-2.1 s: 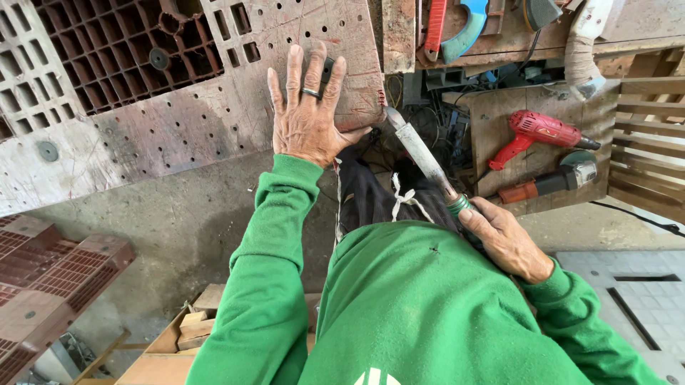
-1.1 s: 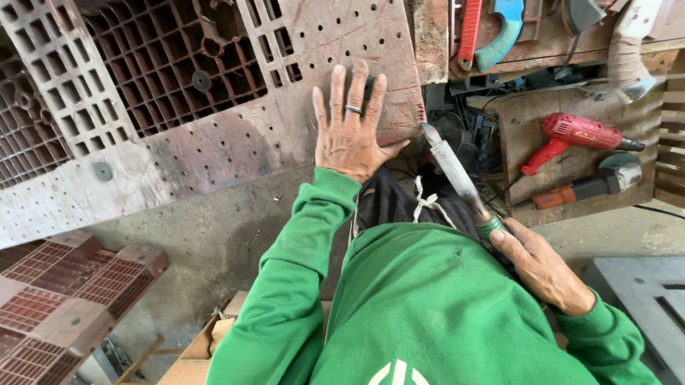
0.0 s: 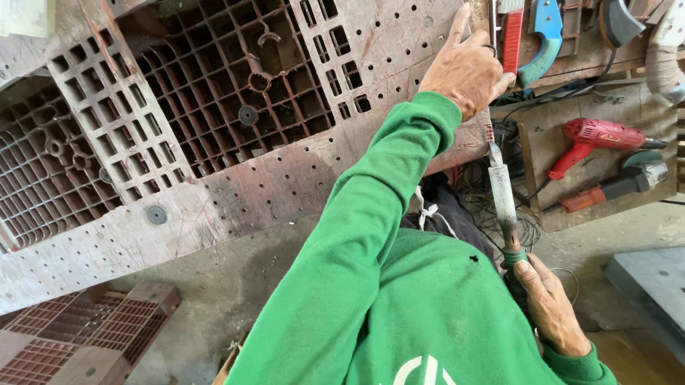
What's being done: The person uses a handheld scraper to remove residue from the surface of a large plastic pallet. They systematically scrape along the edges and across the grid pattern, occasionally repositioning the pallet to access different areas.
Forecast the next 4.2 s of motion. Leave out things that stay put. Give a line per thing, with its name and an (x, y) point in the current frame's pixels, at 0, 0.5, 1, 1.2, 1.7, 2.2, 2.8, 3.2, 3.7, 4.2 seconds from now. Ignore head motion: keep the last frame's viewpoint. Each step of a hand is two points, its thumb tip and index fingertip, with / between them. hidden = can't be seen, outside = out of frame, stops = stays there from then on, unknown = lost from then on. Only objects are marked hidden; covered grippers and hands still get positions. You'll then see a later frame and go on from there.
right hand: (519, 262)/(505, 257) (527, 258)/(513, 257) (519, 257)/(511, 262) (525, 264)/(513, 267) (519, 262)/(509, 271) (527, 265)/(508, 259) (531, 263)/(511, 251) (531, 260)/(511, 254) (516, 264)/(508, 267) (519, 265)/(508, 263)

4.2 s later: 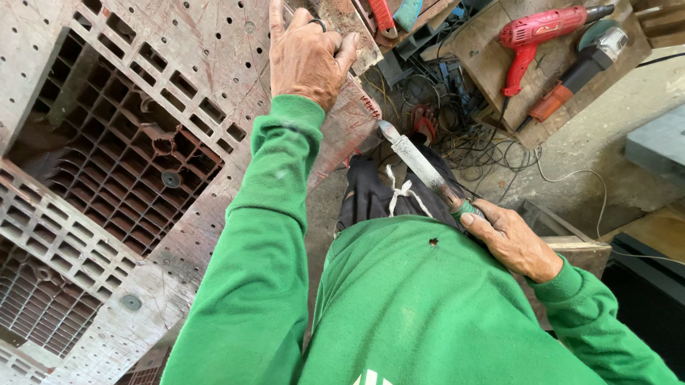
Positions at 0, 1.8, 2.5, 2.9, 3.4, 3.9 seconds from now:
right hand: (465, 218)/(462, 217) (456, 218)/(458, 226) (457, 223)/(457, 232) (453, 221)/(458, 234) (457, 219)/(441, 221) (452, 217)/(454, 228)

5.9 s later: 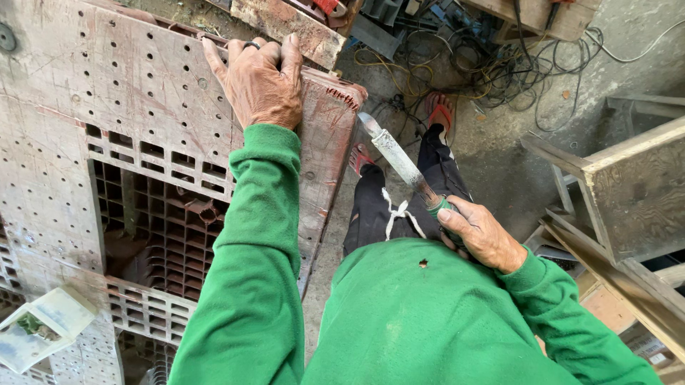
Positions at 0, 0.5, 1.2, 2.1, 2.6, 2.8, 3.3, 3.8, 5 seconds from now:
soldering iron with green and black handle: (430, 196) (440, 185) (452, 177) (502, 174) (617, 80) (645, 87) outside (478, 168) (450, 167)
right hand: (442, 211)/(435, 219) (454, 200)/(454, 212) (467, 192)/(461, 200) (475, 226)/(472, 204) (543, 148)/(573, 123) (580, 139)/(601, 125) (638, 106)/(638, 92) (483, 206)/(483, 174) (465, 201)/(459, 164)

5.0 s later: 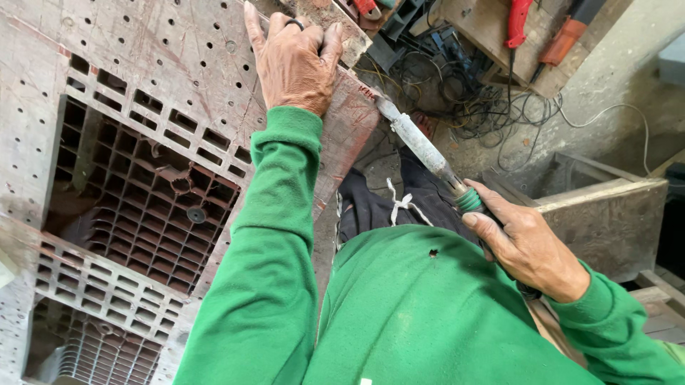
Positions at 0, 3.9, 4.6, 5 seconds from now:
soldering iron with green and black handle: (456, 186) (488, 139) (422, 192) (406, 195)
left hand: (340, 26)/(323, 49) (300, 13)/(287, 5) (327, 23)/(317, 23) (338, 5)/(319, 10)
right hand: (466, 219)/(463, 185) (517, 179)/(499, 118) (426, 240)/(443, 179) (403, 243)/(428, 186)

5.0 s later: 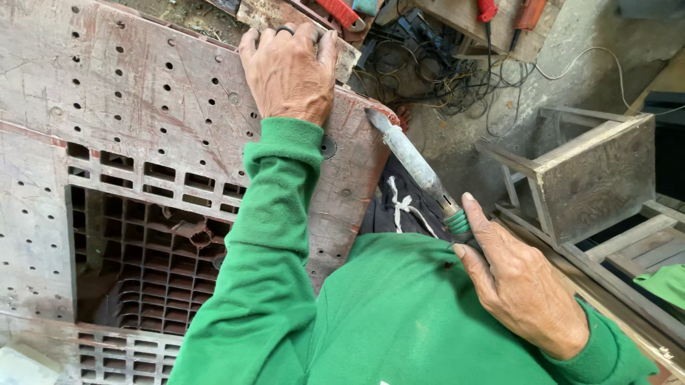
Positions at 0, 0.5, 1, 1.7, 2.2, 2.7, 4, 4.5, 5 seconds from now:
soldering iron with green and black handle: (448, 206) (455, 202) (463, 196) (462, 213) (461, 202) (466, 213) (459, 203) (474, 198) (468, 221)
right hand: (458, 255)/(469, 194) (465, 246)/(470, 189) (478, 238)/(480, 187) (477, 261)/(479, 197) (470, 247)/(476, 190) (478, 261)/(483, 200) (467, 252)/(474, 191) (498, 240)/(487, 194) (479, 268)/(484, 209)

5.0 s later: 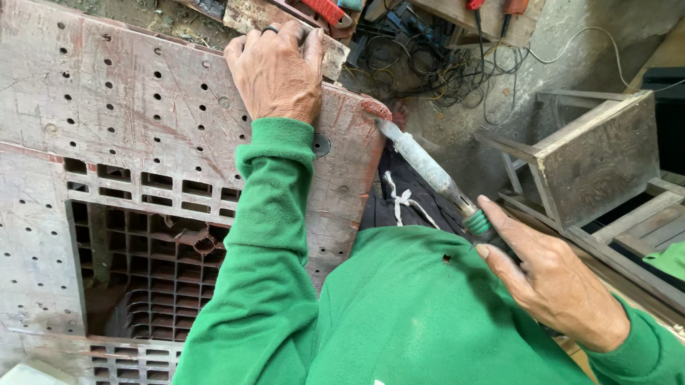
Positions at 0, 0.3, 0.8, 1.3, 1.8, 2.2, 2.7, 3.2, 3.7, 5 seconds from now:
soldering iron with green and black handle: (466, 207) (465, 198) (468, 194) (470, 194) (476, 182) (474, 193) (472, 183) (482, 164) (474, 164) (500, 169)
left hand: (320, 28)/(300, 36) (318, 27)/(299, 35) (319, 27)/(300, 34) (320, 28)/(300, 36) (319, 29)/(300, 37) (320, 27)/(301, 35) (319, 28)/(301, 35) (318, 28)/(301, 35) (319, 29)/(301, 34) (309, 23)/(295, 23)
right hand: (479, 254)/(481, 194) (473, 245)/(479, 179) (476, 241)/(480, 180) (484, 239)/(484, 182) (494, 220)/(493, 171) (494, 240)/(489, 179) (490, 225)/(486, 170) (515, 187)/(494, 168) (507, 195)/(484, 161) (521, 204)/(508, 154)

